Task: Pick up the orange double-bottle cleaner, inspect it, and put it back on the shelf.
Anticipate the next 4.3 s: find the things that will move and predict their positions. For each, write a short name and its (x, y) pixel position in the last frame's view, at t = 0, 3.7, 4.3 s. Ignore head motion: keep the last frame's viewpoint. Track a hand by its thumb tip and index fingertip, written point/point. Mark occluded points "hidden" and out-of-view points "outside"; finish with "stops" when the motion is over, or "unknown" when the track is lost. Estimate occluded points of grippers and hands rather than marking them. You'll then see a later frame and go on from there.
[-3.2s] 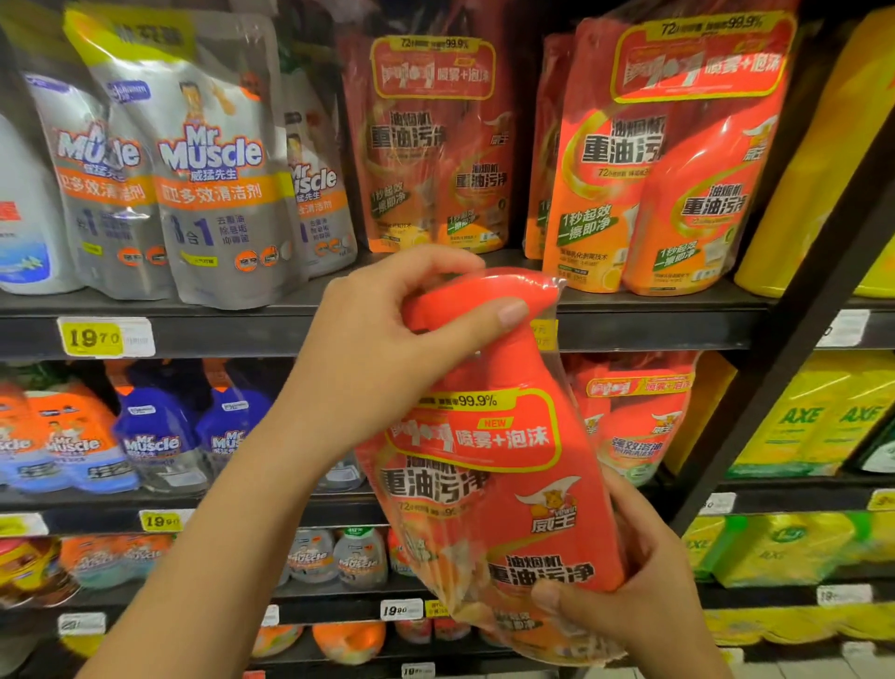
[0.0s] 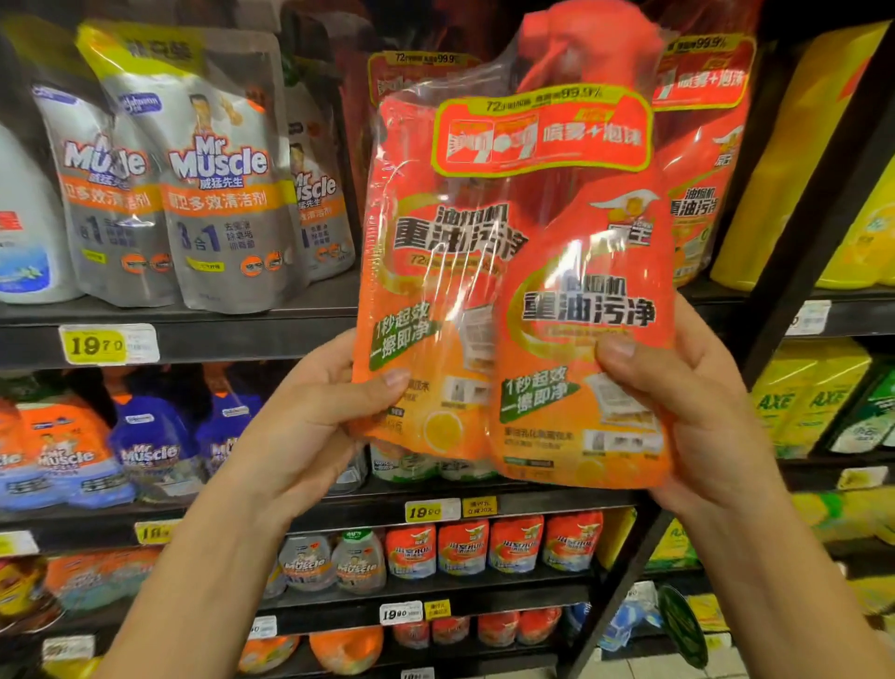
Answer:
orange spray bottle and refill pack: (520, 273) (470, 230) (414, 301)
left hand: (427, 382)/(427, 335) (308, 322)/(373, 268) (367, 376)/(354, 339)
right hand: (605, 364)/(593, 279) (465, 396)/(493, 274) (480, 350)/(471, 305)

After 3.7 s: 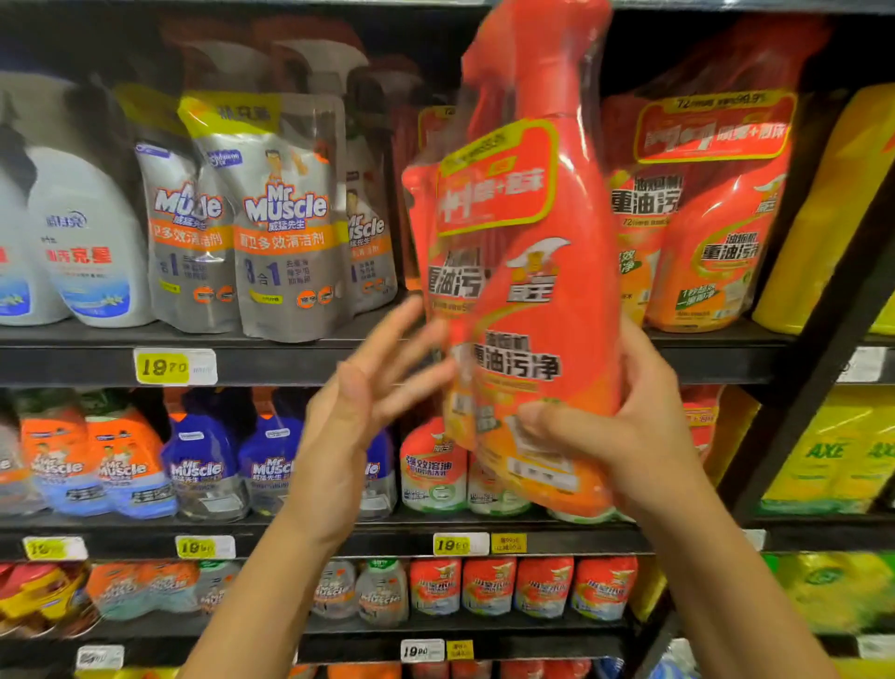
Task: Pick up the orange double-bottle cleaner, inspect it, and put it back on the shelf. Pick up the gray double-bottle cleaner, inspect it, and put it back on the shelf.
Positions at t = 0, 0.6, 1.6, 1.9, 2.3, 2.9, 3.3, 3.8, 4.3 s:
orange spray bottle and refill pack: (520, 280) (462, 341) (464, 197) (477, 198) stops
left hand: (373, 362)/(424, 309) (414, 410)/(400, 373) (433, 276)/(414, 246) (439, 268)/(412, 238) (442, 298)/(401, 238) (448, 286)/(385, 230) (430, 288)/(394, 245) (204, 314)/(202, 294) (215, 309)/(157, 256)
right hand: (509, 434)/(539, 319) (523, 390)/(513, 344) (497, 249)/(515, 210) (501, 261)/(543, 215) (501, 322)/(545, 269) (508, 310)/(560, 267) (513, 311)/(563, 274) (433, 326)/(435, 308) (216, 299)/(330, 251)

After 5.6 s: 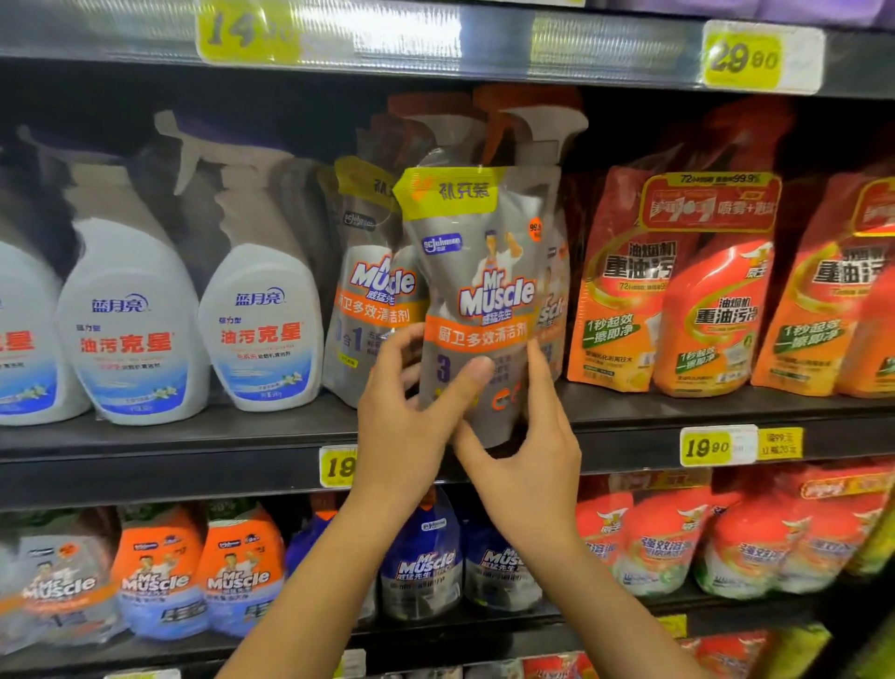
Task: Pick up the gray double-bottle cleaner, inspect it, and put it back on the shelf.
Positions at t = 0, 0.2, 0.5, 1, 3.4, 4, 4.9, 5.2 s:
gray Mr Muscle bottle and refill pack: (487, 287) (488, 288) (475, 298) (472, 441) hidden (589, 492) (580, 577) (587, 576)
left hand: (486, 370)/(451, 324) (510, 379)/(448, 332) (457, 388)/(429, 349) (431, 541)/(418, 454) unknown
right hand: (457, 419)/(525, 342) (533, 417)/(522, 365) (559, 378)/(589, 328) (540, 476)/(524, 444) unknown

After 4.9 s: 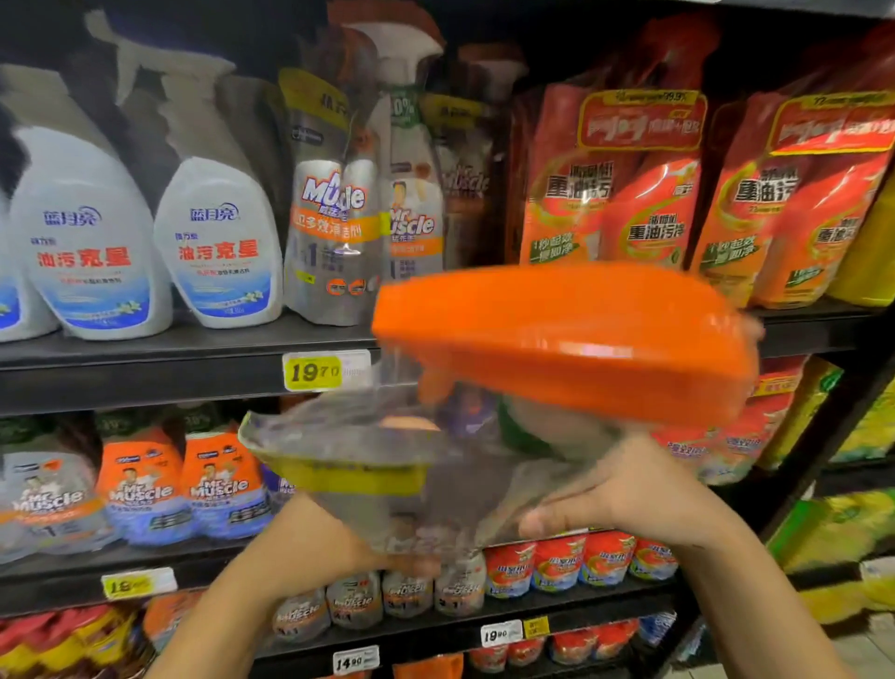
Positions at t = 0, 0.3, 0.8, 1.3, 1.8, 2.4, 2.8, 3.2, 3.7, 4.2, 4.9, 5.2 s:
gray Mr Muscle bottle and refill pack: (489, 413) (496, 413) (505, 413) (514, 413) (466, 343) (345, 369) (396, 406) (408, 422) (384, 383) (346, 345) (436, 333) (447, 397)

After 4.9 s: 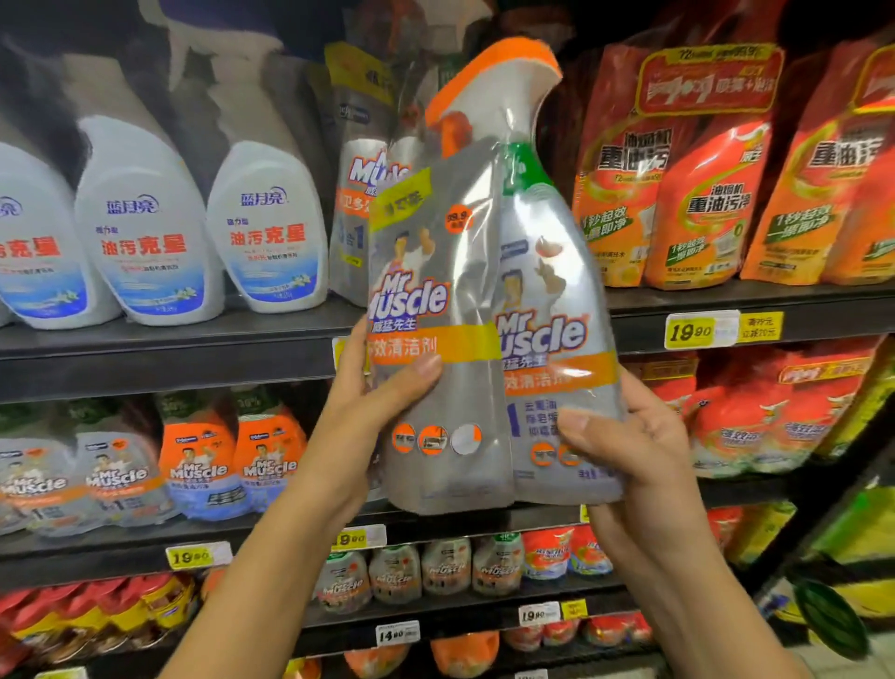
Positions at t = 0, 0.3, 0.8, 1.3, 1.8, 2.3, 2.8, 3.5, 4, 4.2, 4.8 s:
orange spray bottle and refill pack: (674, 157) (674, 157) (674, 157) (674, 157) (674, 157) (674, 157) (687, 165) (697, 168) (698, 164) (708, 169) (708, 169)
gray Mr Muscle bottle and refill pack: (489, 315) (501, 380) (565, 272) (561, 180) (572, 232) (543, 185) (524, 191) (554, 179) (555, 177) stops
gray Mr Muscle bottle and refill pack: (380, 154) (380, 154) (380, 154) (380, 154) (380, 154) (380, 154) (380, 154) (380, 154) (380, 154) (380, 154) (402, 177)
left hand: (436, 370)/(421, 312) (470, 437)/(447, 367) (537, 337)/(484, 245) (532, 230)/(504, 183) (556, 254)/(546, 194) (575, 217)/(522, 157) (543, 231)/(477, 156) (571, 215)/(484, 155) (568, 212)/(481, 153) (426, 203)/(364, 159) (434, 244)/(365, 206)
right hand: (546, 449)/(538, 372) (567, 453)/(541, 380) (594, 333)/(606, 279) (595, 214)/(615, 174) (621, 248)/(617, 207) (587, 175)/(601, 154) (686, 180)/(779, 131) (664, 202)/(767, 131) (675, 200)/(756, 152) (658, 195)/(704, 164) (539, 223)/(632, 164)

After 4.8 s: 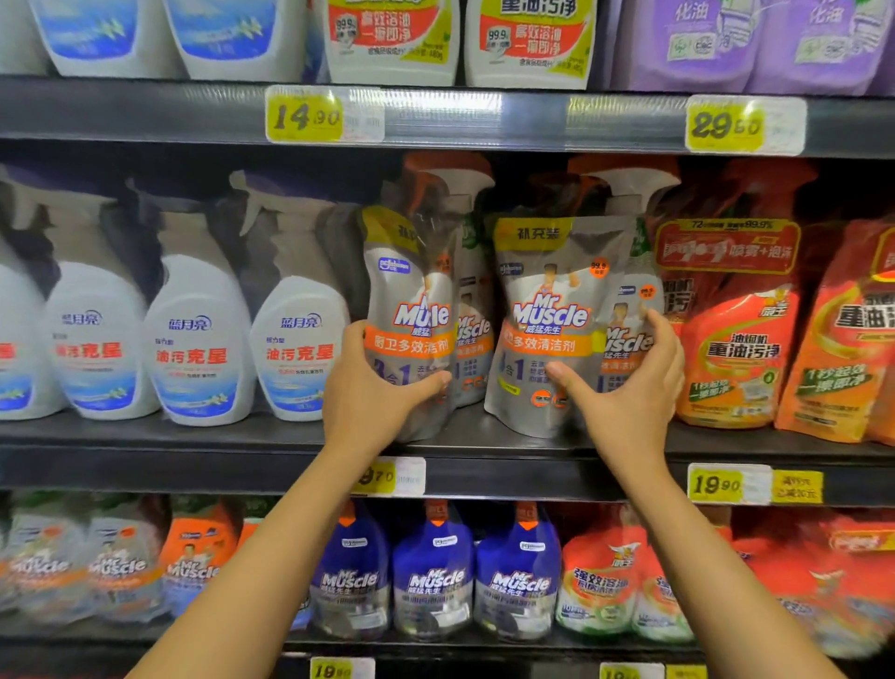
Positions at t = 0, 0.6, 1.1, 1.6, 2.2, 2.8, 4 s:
gray Mr Muscle bottle and refill pack: (424, 315) (390, 386) (418, 551) (428, 625) (470, 596) (509, 618) (467, 583)
left hand: (450, 373)/(389, 334) (378, 469)/(346, 406) (390, 628)/(387, 564) (379, 632)/(402, 601) outside/(421, 594) outside/(430, 609) (396, 575)/(425, 560)
right hand: (552, 360)/(645, 312) (539, 365)/(593, 321) (461, 592)/(469, 532) (489, 643)/(486, 572) outside/(531, 569) outside/(516, 644) (536, 588)/(505, 560)

